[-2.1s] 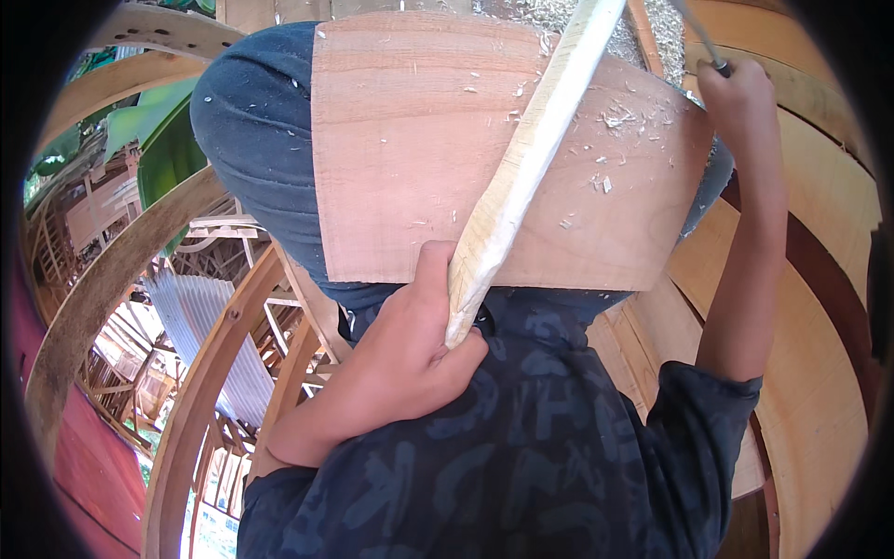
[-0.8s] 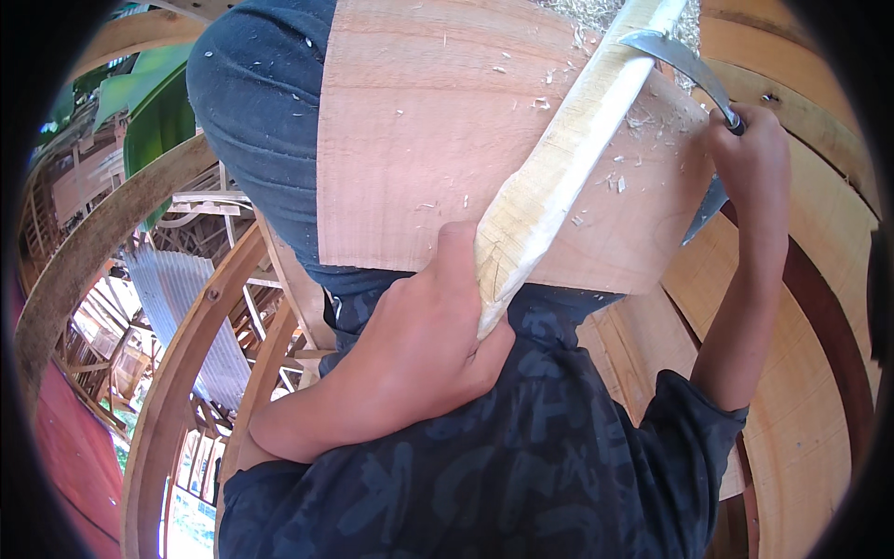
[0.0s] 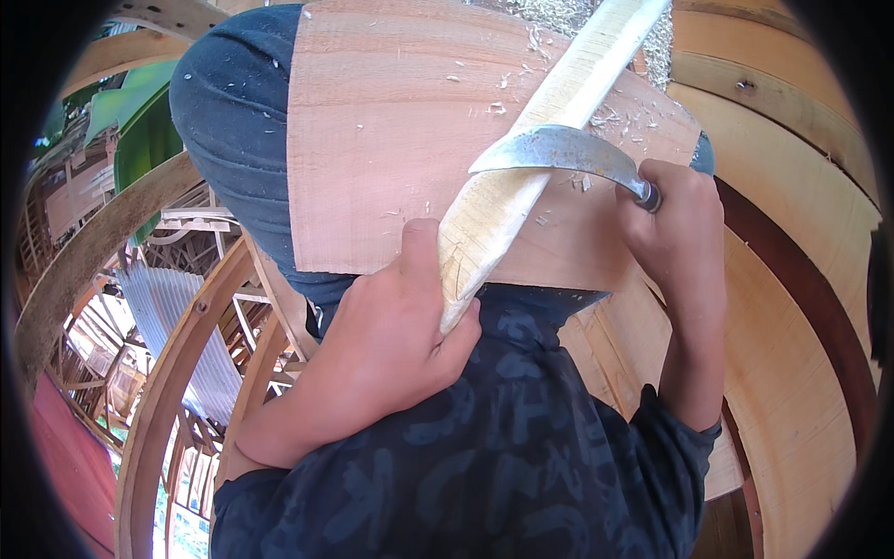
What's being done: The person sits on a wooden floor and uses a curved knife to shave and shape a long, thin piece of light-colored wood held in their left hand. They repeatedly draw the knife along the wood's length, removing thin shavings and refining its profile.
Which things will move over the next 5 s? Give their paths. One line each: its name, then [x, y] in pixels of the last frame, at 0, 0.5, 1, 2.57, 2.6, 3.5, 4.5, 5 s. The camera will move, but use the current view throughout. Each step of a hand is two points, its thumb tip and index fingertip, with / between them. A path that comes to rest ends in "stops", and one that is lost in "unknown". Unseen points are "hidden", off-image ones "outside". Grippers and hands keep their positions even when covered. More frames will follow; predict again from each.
long pale wooden stick: [541, 136] [551, 128] [543, 137] [569, 131] [567, 130] [535, 136] [539, 140] [546, 144]
curved steel knife: [578, 151] [654, 59] [596, 104] [661, 58] [627, 76] [593, 89] [594, 93] [534, 211]
left hand: [461, 304]/[429, 241] [461, 308]/[441, 235] [467, 305]/[431, 229] [478, 315]/[463, 244] [477, 315]/[461, 244] [465, 330]/[487, 271] [454, 346]/[492, 281] [466, 344]/[496, 284]
right hand: [634, 181]/[648, 191] [683, 102]/[691, 111] [655, 150]/[667, 156] [702, 130]/[707, 141] [685, 137]/[691, 146] [631, 132]/[665, 165] [631, 119]/[676, 164] [559, 242]/[614, 242]

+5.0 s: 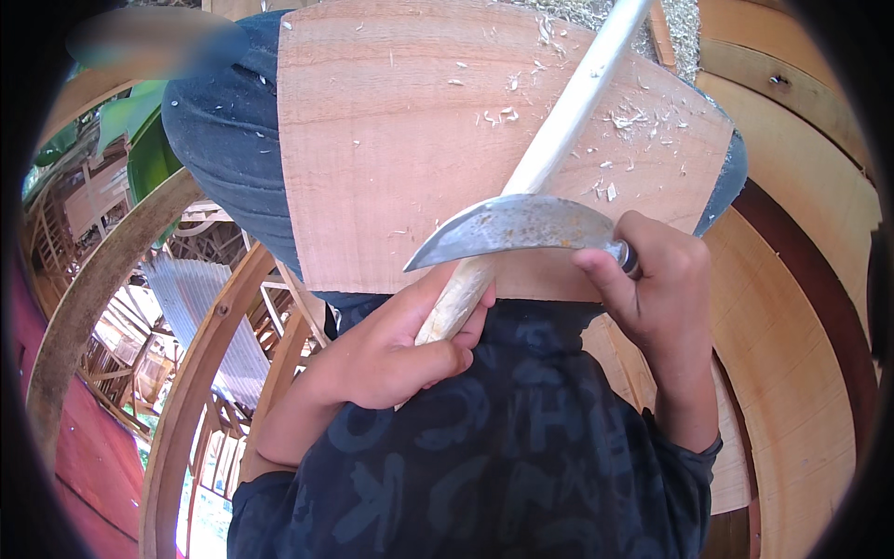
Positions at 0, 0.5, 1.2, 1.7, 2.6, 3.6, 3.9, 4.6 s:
long pale wooden stick: [546, 151] [548, 147] [557, 140] [533, 151] [509, 136] [509, 155] [513, 150] [510, 157]
curved steel knife: [535, 222] [675, 34] [573, 152] [647, 41] [572, 195] [714, 114] [531, 215] [530, 223]
left hand: [461, 358]/[495, 297] [456, 353]/[493, 296] [461, 351]/[491, 297] [451, 356]/[483, 297] [417, 304]/[362, 269] [433, 320]/[368, 296] [444, 309]/[375, 282] [439, 327]/[396, 291]
right hand: [558, 257]/[620, 253] [682, 85]/[705, 154] [592, 189]/[665, 220] [657, 96]/[701, 165] [578, 239]/[619, 269] [715, 167]/[729, 217] [560, 246]/[626, 260] [560, 247]/[628, 259]

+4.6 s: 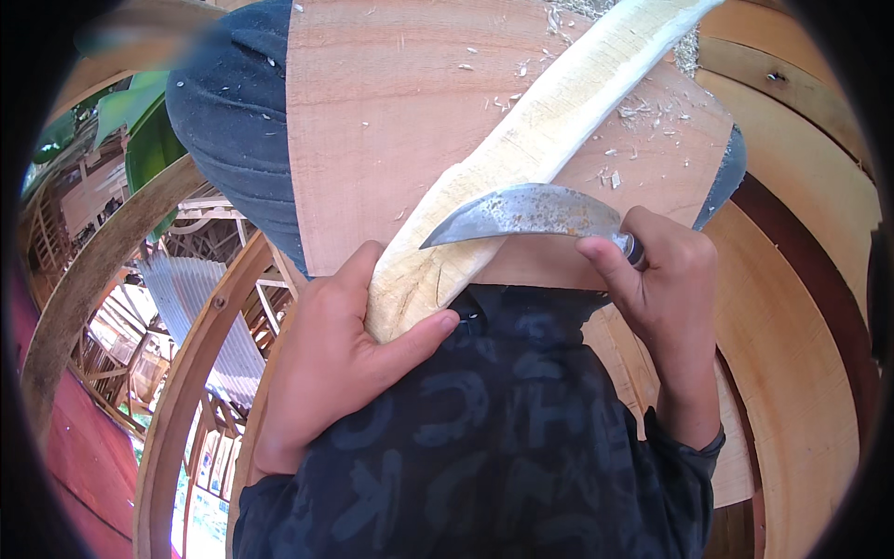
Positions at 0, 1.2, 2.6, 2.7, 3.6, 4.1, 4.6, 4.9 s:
long pale wooden stick: [528, 141] [529, 143] [496, 142] [491, 136] [502, 123] [514, 127] [516, 139] [526, 130]
curved steel knife: [545, 210] [573, 176] [632, 46] [717, 49] [667, 54] [581, 94] [561, 125] [687, 91]
left hand: [455, 314]/[407, 278] [457, 321]/[430, 276] [414, 322]/[404, 274] [409, 326]/[404, 278] [367, 336]/[378, 353] [373, 322]/[392, 346] [368, 310]/[392, 339] [359, 303]/[389, 339]
right hand: [577, 234]/[642, 247] [579, 221]/[644, 238] [646, 95]/[687, 154] [711, 80]/[724, 149] [670, 102]/[698, 156] [618, 123]/[666, 167] [594, 155]/[654, 180] [693, 128]/[706, 174]

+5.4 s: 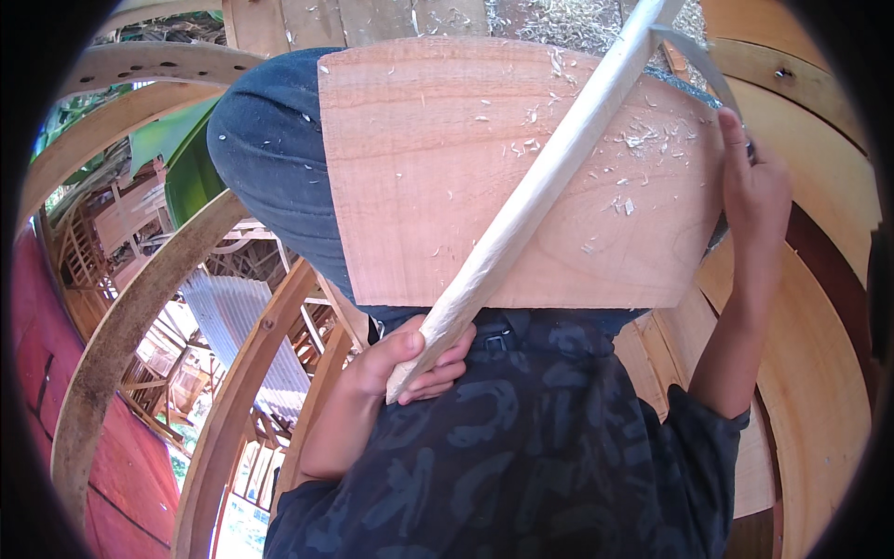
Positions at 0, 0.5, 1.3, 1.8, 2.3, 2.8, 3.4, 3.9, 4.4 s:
long pale wooden stick: [555, 168] [556, 169] [547, 169] [544, 82] [542, 99] [529, 110] [561, 139] [572, 153] [568, 164]
curved steel knife: [705, 67] [625, 103] [746, 89] [693, 104] [680, 119] [665, 128] [614, 176] [609, 203] [643, 174]
left hand: [412, 333]/[443, 362] [415, 320]/[440, 357] [402, 326]/[437, 357] [375, 371]/[391, 345] [368, 314]/[327, 275] [374, 343]/[369, 315] [396, 348]/[386, 308] [400, 353]/[383, 313] [404, 350]/[390, 314]
right hand: [715, 111]/[731, 160] [658, 129]/[700, 167] [752, 133]/[753, 183] [688, 153]/[689, 180] [689, 175]/[676, 188] [670, 178]/[683, 210] [627, 206]/[670, 227] [623, 234]/[673, 253] [657, 201]/[708, 229]

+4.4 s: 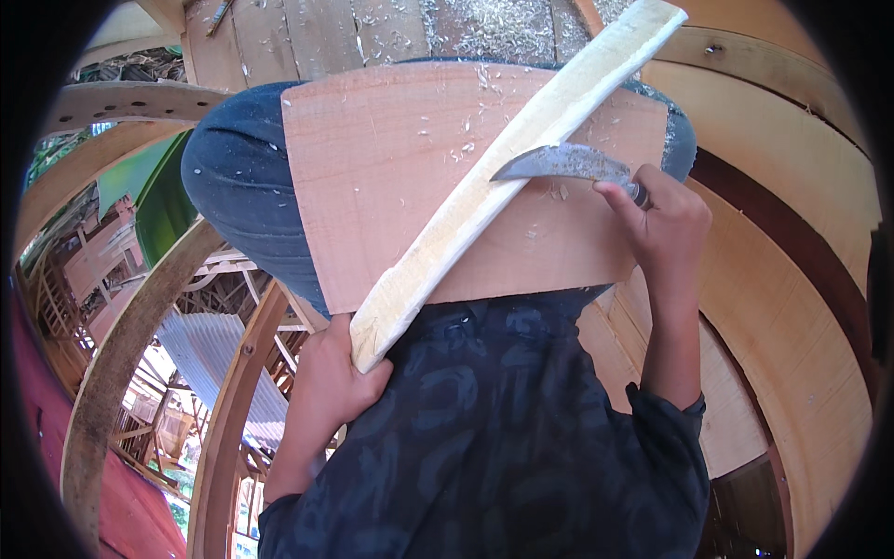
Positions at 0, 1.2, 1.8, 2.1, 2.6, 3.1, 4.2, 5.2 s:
long pale wooden stick: [506, 164] [493, 185] [482, 189] [478, 191] [473, 194] [473, 197] [474, 174] [479, 160]
curved steel knife: [574, 162] [543, 191] [529, 192] [642, 84] [562, 140] [535, 169] [539, 139] [678, 77]
left hand: [376, 355]/[359, 324] [381, 358]/[350, 327] [373, 367]/[364, 334] [374, 377]/[370, 344] [368, 381]/[373, 342] [369, 385]/[378, 348] [373, 389]/[362, 369] [371, 366]/[359, 336]
right hand: [590, 184]/[645, 202] [561, 217]/[622, 229] [562, 212]/[615, 221] [642, 126]/[671, 167] [577, 168]/[632, 179] [566, 184]/[617, 187] [577, 149]/[630, 150] [671, 111]/[690, 160]

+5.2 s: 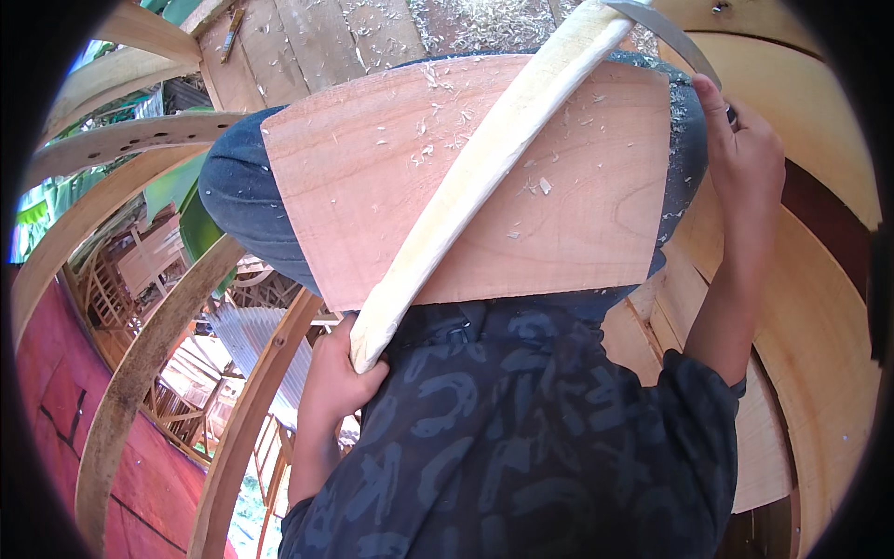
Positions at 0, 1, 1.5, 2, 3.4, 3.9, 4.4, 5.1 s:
long pale wooden stick: [487, 157] [491, 161] [495, 164] [498, 164] [503, 165] [471, 173] [483, 170] [500, 178]
curved steel knife: [677, 41] [610, 69] [639, 49] [649, 55] [633, 103] [453, 234] [605, 42] [531, 144]
left hand: [379, 360]/[372, 331] [385, 357]/[373, 329] [379, 365]/[380, 332] [377, 363]/[377, 335] [407, 353]/[396, 342] [404, 351]/[399, 330] stops
right hand: [673, 81]/[710, 139] [616, 122]/[674, 147] [639, 89]/[687, 120] [652, 102]/[692, 132] [631, 180]/[641, 184] [500, 264]/[540, 253] [624, 112]/[651, 130] [588, 159]/[622, 164]

